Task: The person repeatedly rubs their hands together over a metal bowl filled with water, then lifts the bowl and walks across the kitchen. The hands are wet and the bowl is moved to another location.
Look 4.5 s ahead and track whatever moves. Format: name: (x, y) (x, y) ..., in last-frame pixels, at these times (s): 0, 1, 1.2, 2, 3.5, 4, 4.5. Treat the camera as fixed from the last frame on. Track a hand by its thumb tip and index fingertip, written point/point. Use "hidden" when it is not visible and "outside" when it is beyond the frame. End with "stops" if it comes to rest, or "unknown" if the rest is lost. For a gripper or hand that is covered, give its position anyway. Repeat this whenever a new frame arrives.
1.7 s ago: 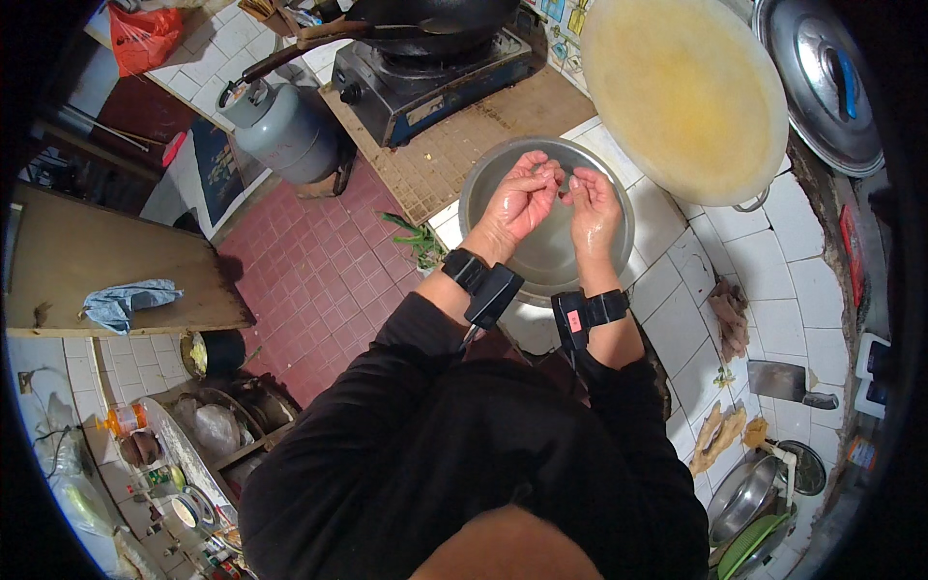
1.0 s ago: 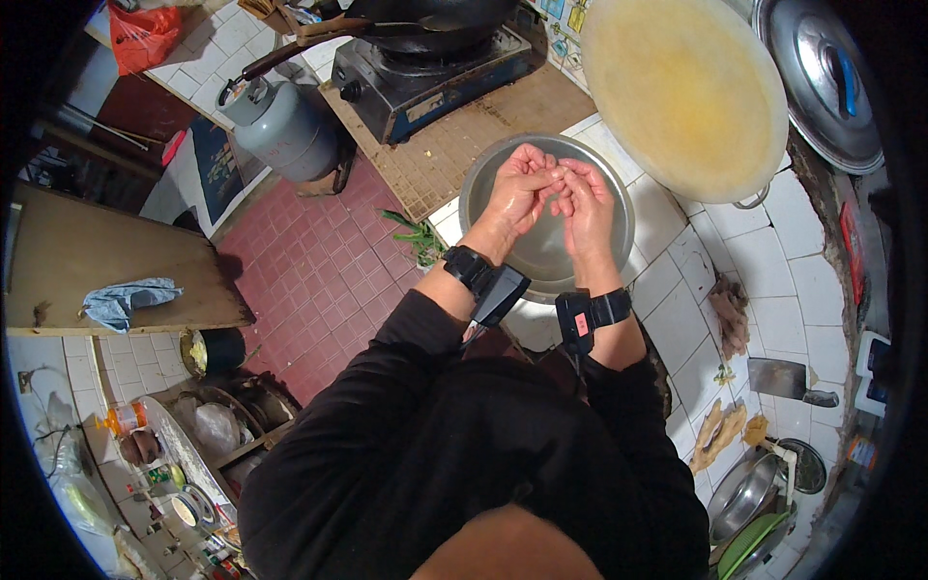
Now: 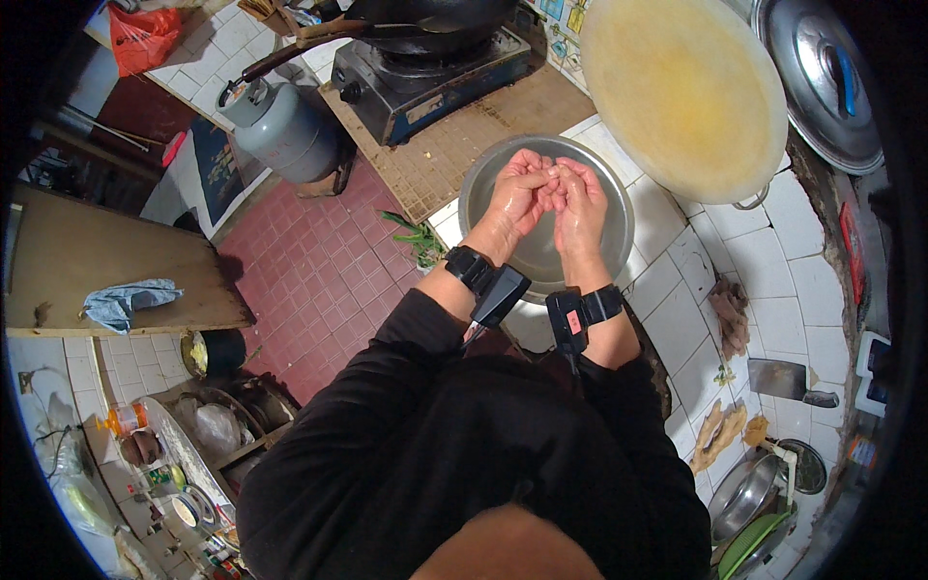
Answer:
left hand: (554, 167)/(538, 167) (553, 170)/(534, 169) (554, 171)/(537, 168) (560, 177)/(546, 178) (501, 143)/(544, 149) (506, 143)/(550, 147) (544, 158)/(544, 139)
right hand: (563, 169)/(559, 161) (563, 176)/(588, 153) (564, 177)/(588, 154) (568, 178)/(584, 160) (562, 164)/(561, 152) (555, 160)/(550, 153) (559, 170)/(559, 151)

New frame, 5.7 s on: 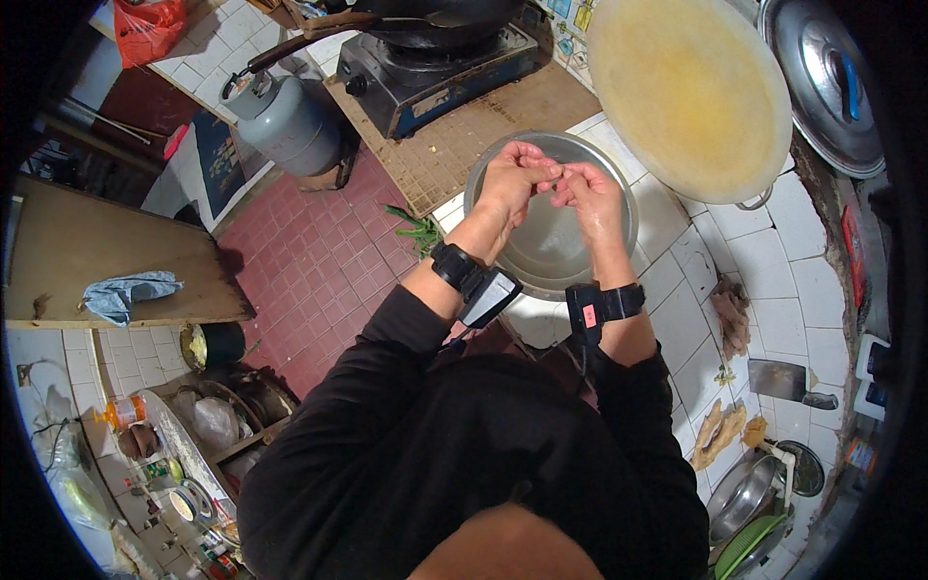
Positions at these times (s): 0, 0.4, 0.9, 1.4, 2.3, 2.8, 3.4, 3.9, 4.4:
left hand: (553, 164)/(539, 152) (555, 174)/(548, 161) (549, 166)/(549, 162) (528, 231)/(554, 215) (519, 217)/(550, 194) (507, 222)/(538, 205) (493, 220)/(520, 210) (490, 217)/(508, 206) (489, 207)/(510, 196)
right hand: (567, 170)/(558, 169) (564, 178)/(569, 181) (572, 176)/(571, 179) (583, 180)/(585, 179) (574, 176)/(569, 173) (578, 173)/(567, 181) (561, 204)/(559, 217) (551, 202)/(550, 219) (549, 200)/(552, 213)

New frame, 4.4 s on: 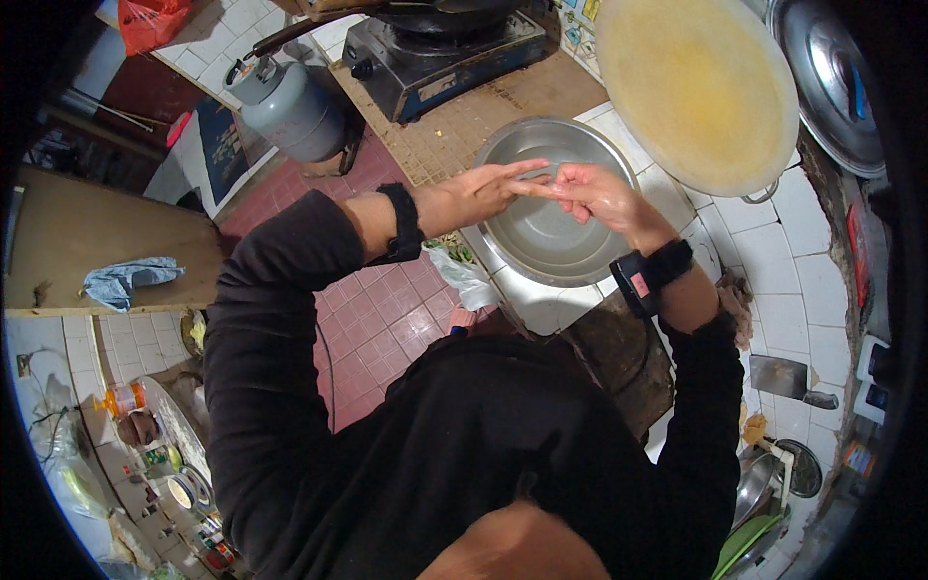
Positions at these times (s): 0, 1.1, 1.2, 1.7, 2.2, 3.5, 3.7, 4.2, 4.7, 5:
left hand: (495, 191)/(516, 181) (488, 196)/(504, 188) (489, 194)/(507, 181) (490, 199)/(508, 193) (496, 204)/(514, 200) (507, 198)/(521, 186) (504, 203)/(518, 190) (514, 213)/(520, 202) (512, 222)/(519, 210) (519, 210)/(526, 198)
right hand: (556, 184)/(559, 198) (553, 179)/(547, 191) (563, 182)/(551, 191) (561, 183)/(558, 197) (549, 188)/(560, 208) (552, 175)/(550, 188) (538, 170)/(548, 193) (555, 171)/(553, 195) (533, 174)/(542, 198) (557, 180)/(549, 189)

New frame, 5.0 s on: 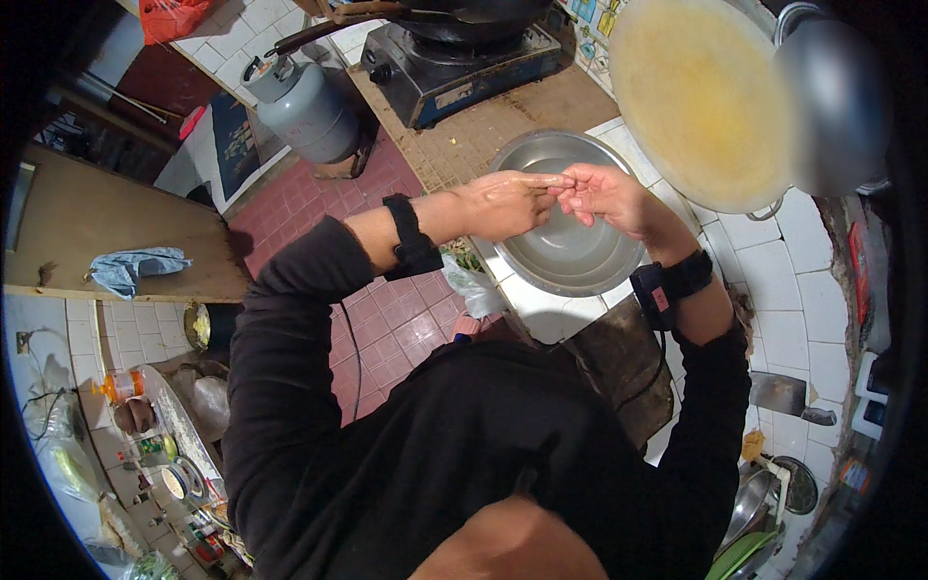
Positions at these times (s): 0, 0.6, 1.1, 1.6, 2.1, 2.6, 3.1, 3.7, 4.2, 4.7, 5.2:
left hand: (529, 220)/(537, 208) (523, 201)/(577, 189) (521, 223)/(577, 183) (524, 221)/(579, 204) (532, 252)/(573, 229) (537, 256)/(571, 235) (541, 253)/(567, 236) unknown
right hand: (568, 192)/(560, 200) (613, 152)/(586, 144) (590, 178)/(572, 173) (565, 195)/(562, 197) (577, 182)/(571, 174) (577, 186)/(574, 178) (578, 182)/(571, 168) (581, 183)/(573, 165) (579, 182)/(575, 166) (582, 192)/(577, 190) (570, 212)/(572, 216)

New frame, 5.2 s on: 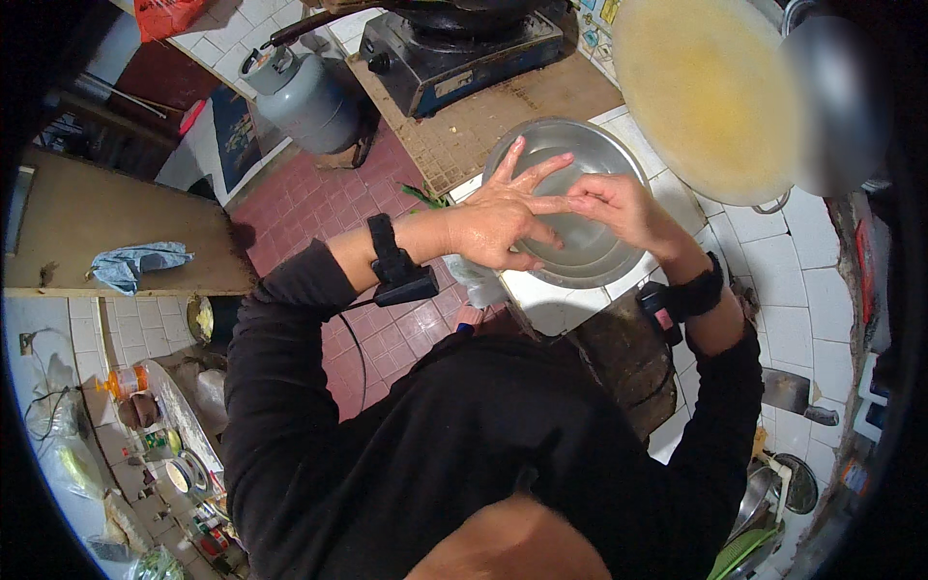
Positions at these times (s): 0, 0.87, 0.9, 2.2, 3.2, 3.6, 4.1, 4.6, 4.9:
left hand: (528, 264)/(553, 252) (526, 255)/(576, 243) (526, 256)/(576, 244) (530, 245)/(584, 229) (533, 249)/(586, 245) (524, 243)/(567, 238) (533, 248)/(583, 241) (530, 246)/(585, 238) (522, 231)/(561, 227)
right hand: (572, 202)/(574, 206) (585, 196)/(581, 199) (581, 195)/(578, 198) (560, 226)/(551, 239) (568, 233)/(542, 242) (547, 228)/(534, 239) (565, 230)/(549, 249) (575, 228)/(545, 237) (547, 216)/(537, 232)

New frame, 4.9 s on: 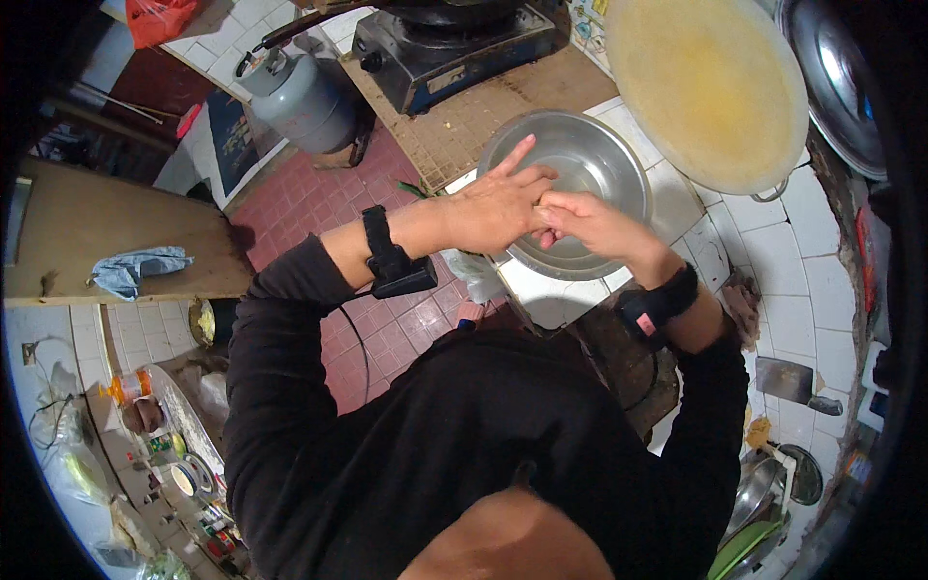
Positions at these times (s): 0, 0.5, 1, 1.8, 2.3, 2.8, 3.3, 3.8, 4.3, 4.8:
left hand: (517, 224)/(556, 219) (525, 214)/(550, 181) (544, 215)/(567, 187) (547, 210)/(578, 200) (556, 214)/(591, 201) (551, 212)/(588, 191) (550, 204)/(588, 185) (553, 212)/(586, 185) (566, 211)/(577, 196) (553, 215)/(553, 214)
right hand: (542, 207)/(532, 225) (584, 160)/(579, 170) (558, 170)/(550, 172) (566, 191)/(569, 207) (575, 201)/(571, 203) (564, 189)/(562, 191) (569, 179)/(566, 185) (574, 188)/(568, 176) (592, 194)/(593, 189) (587, 203)/(583, 196)

